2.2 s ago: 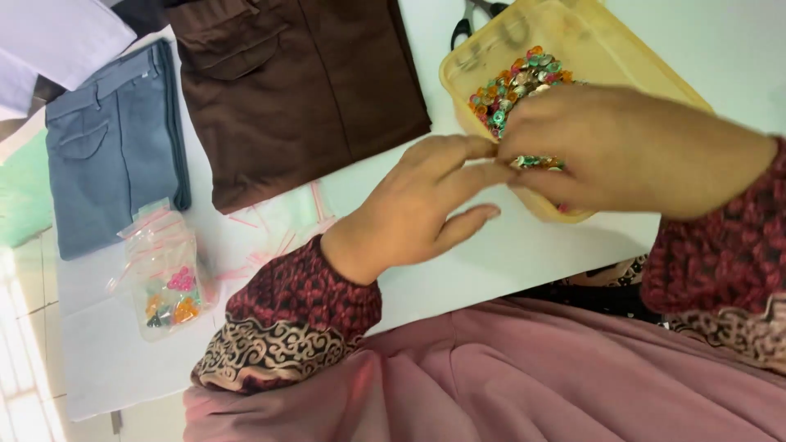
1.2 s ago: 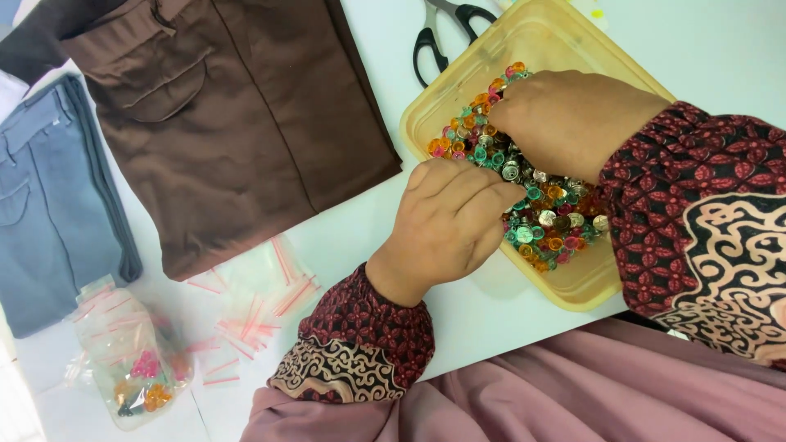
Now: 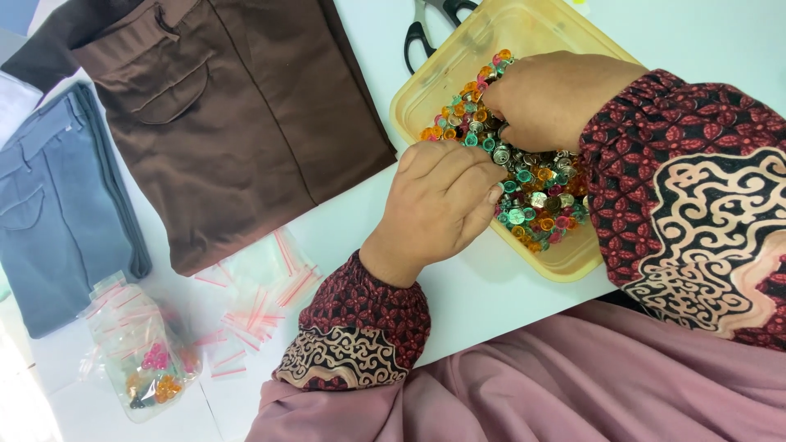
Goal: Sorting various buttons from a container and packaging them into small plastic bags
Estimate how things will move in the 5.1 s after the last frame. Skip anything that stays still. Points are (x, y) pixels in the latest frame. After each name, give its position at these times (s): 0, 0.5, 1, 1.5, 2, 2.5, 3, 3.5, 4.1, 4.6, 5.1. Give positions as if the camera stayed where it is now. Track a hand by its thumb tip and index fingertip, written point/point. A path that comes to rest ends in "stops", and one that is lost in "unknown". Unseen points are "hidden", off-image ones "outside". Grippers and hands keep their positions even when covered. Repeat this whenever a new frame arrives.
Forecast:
left hand: (495, 185)/(502, 175) (497, 184)/(505, 174) (499, 184)/(508, 172) (450, 309)/(455, 291) (379, 280)/(372, 267) (388, 285)/(384, 279) (466, 134)/(456, 148) (475, 145)/(467, 151) (467, 152)/(496, 150) (470, 149)/(488, 152) (470, 152)/(479, 160)
right hand: (514, 130)/(519, 123) (541, 118)/(530, 133) (514, 111)/(506, 118) (512, 141)/(524, 154) (383, 260)/(380, 263) (475, 212)/(488, 232) (537, 122)/(541, 134) (547, 113)/(547, 123) (547, 160)/(542, 164) (533, 140)/(526, 143) (519, 98)/(506, 101)

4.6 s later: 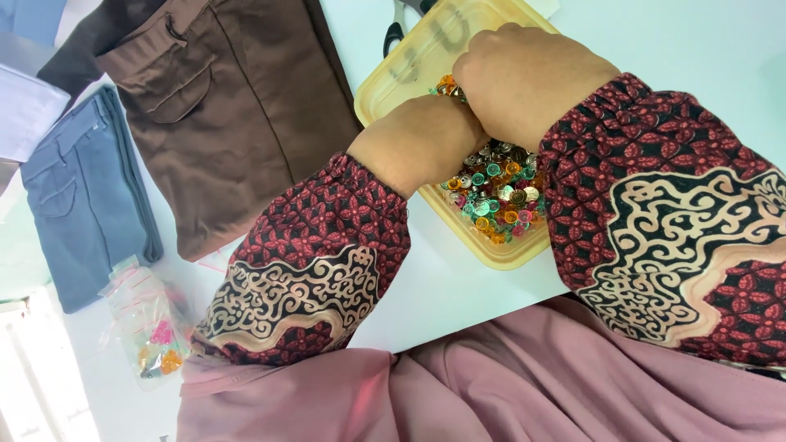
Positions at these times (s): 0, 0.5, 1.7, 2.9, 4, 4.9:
silver metal button: hidden hidden (457, 102) (349, 241) (362, 246) (360, 253)
left hand: (454, 147)/(474, 150) (455, 149)/(464, 157) (352, 263)/(351, 256) (313, 244)/(316, 255) (347, 261)/(339, 246) (336, 260)/(330, 250)
right hand: (523, 138)/(517, 141) (498, 96)/(487, 99) (456, 120)/(453, 112) (327, 245)/(328, 243) (349, 254)/(334, 243) (330, 292)/(321, 267)

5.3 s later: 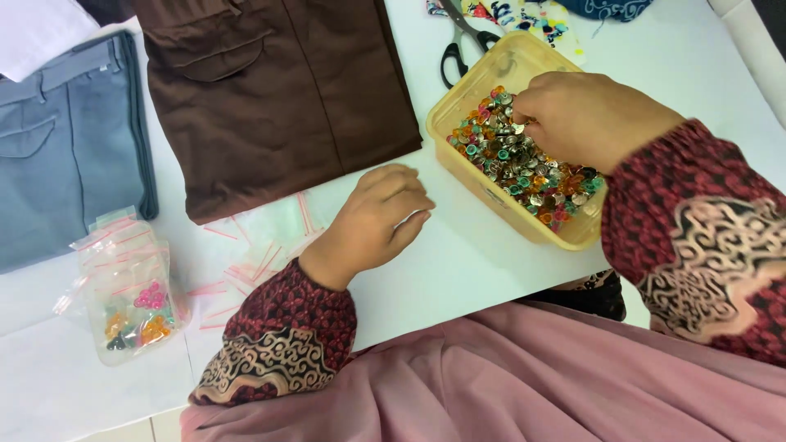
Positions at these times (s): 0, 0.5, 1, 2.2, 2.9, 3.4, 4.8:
silver metal button: hidden hidden hidden hidden (341, 196) (366, 210) (365, 220)
left hand: (430, 208)/(430, 204) (507, 131)/(506, 134) (495, 146)/(510, 149) (493, 126)/(489, 140) (347, 220)/(346, 220) (348, 215)/(352, 215) (347, 215)/(359, 210)
right hand: (534, 128)/(525, 130) (534, 124)/(541, 137) (549, 130)/(531, 138) (531, 100)/(524, 93) (345, 202)/(349, 200) (367, 205)/(367, 203) (509, 121)/(499, 108)

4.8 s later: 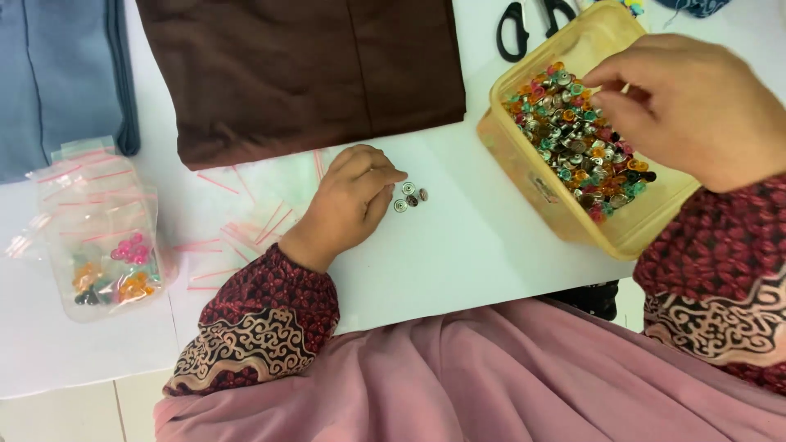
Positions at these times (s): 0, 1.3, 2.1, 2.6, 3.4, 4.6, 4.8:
left hand: (388, 180)/(404, 177) (552, 98)/(584, 97) (560, 94)/(588, 85) (552, 99)/(585, 86) (561, 89)/(582, 89) (571, 85)/(580, 89) (574, 83)/(580, 89)
right hand: (601, 101)/(589, 83) (583, 107)/(600, 120) (578, 123)/(578, 124) (565, 154)/(579, 152) (572, 147)/(586, 159) (560, 168)/(572, 171) (561, 170)/(573, 171)

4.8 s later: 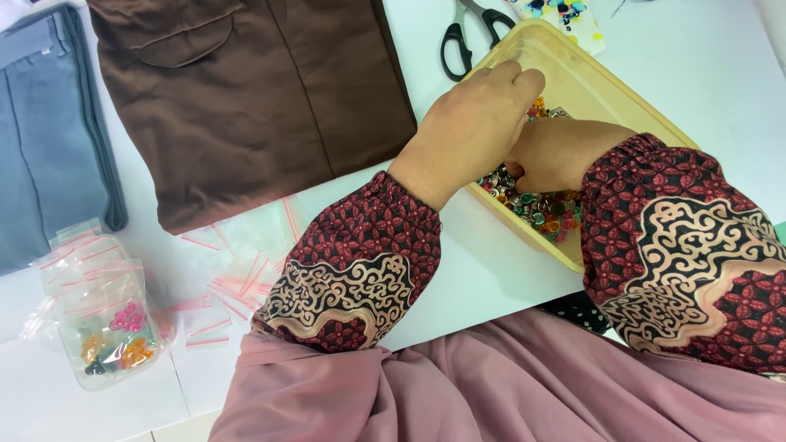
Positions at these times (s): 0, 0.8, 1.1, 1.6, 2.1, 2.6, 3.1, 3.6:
dark metal button: hidden hidden hidden hidden (342, 262) (358, 213) (352, 221) (351, 221)
silver metal button: hidden hidden hidden (497, 161) (299, 229) hidden hidden hidden
left hand: (509, 104)/(515, 109) (509, 109)/(516, 112) (514, 107)/(517, 109) (488, 166)/(499, 157) (302, 227)/(301, 226) (309, 223)/(307, 238) (326, 230)/(331, 237) (322, 235)/(321, 241)
right hand: (523, 183)/(534, 183) (511, 192)/(533, 185) (514, 174)/(537, 178) (519, 139)/(524, 138) (340, 258)/(339, 246) (360, 213)/(351, 205) (356, 211)/(344, 205) (365, 207)/(346, 207)

